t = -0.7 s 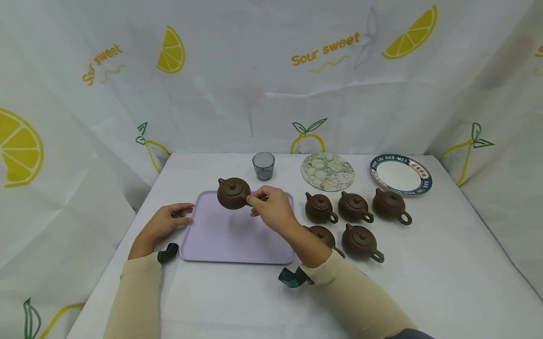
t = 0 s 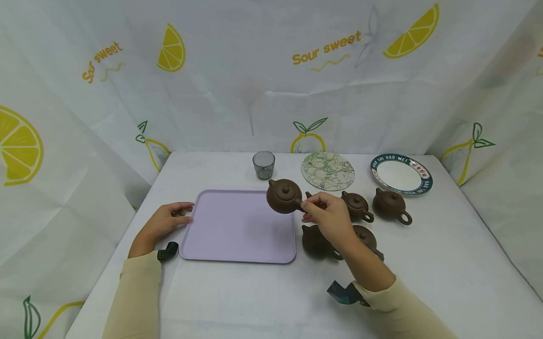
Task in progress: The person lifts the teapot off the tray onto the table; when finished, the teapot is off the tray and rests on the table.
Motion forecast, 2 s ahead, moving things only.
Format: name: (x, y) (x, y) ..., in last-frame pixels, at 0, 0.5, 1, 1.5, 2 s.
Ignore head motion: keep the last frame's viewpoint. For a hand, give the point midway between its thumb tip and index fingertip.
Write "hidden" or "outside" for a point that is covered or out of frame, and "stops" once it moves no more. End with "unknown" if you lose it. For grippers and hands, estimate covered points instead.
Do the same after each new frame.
brown clay teapot: (284, 196) (326, 200) (368, 214) (394, 232) (399, 241)
right hand: (310, 205) (355, 209) (398, 226) (425, 247) (430, 256)

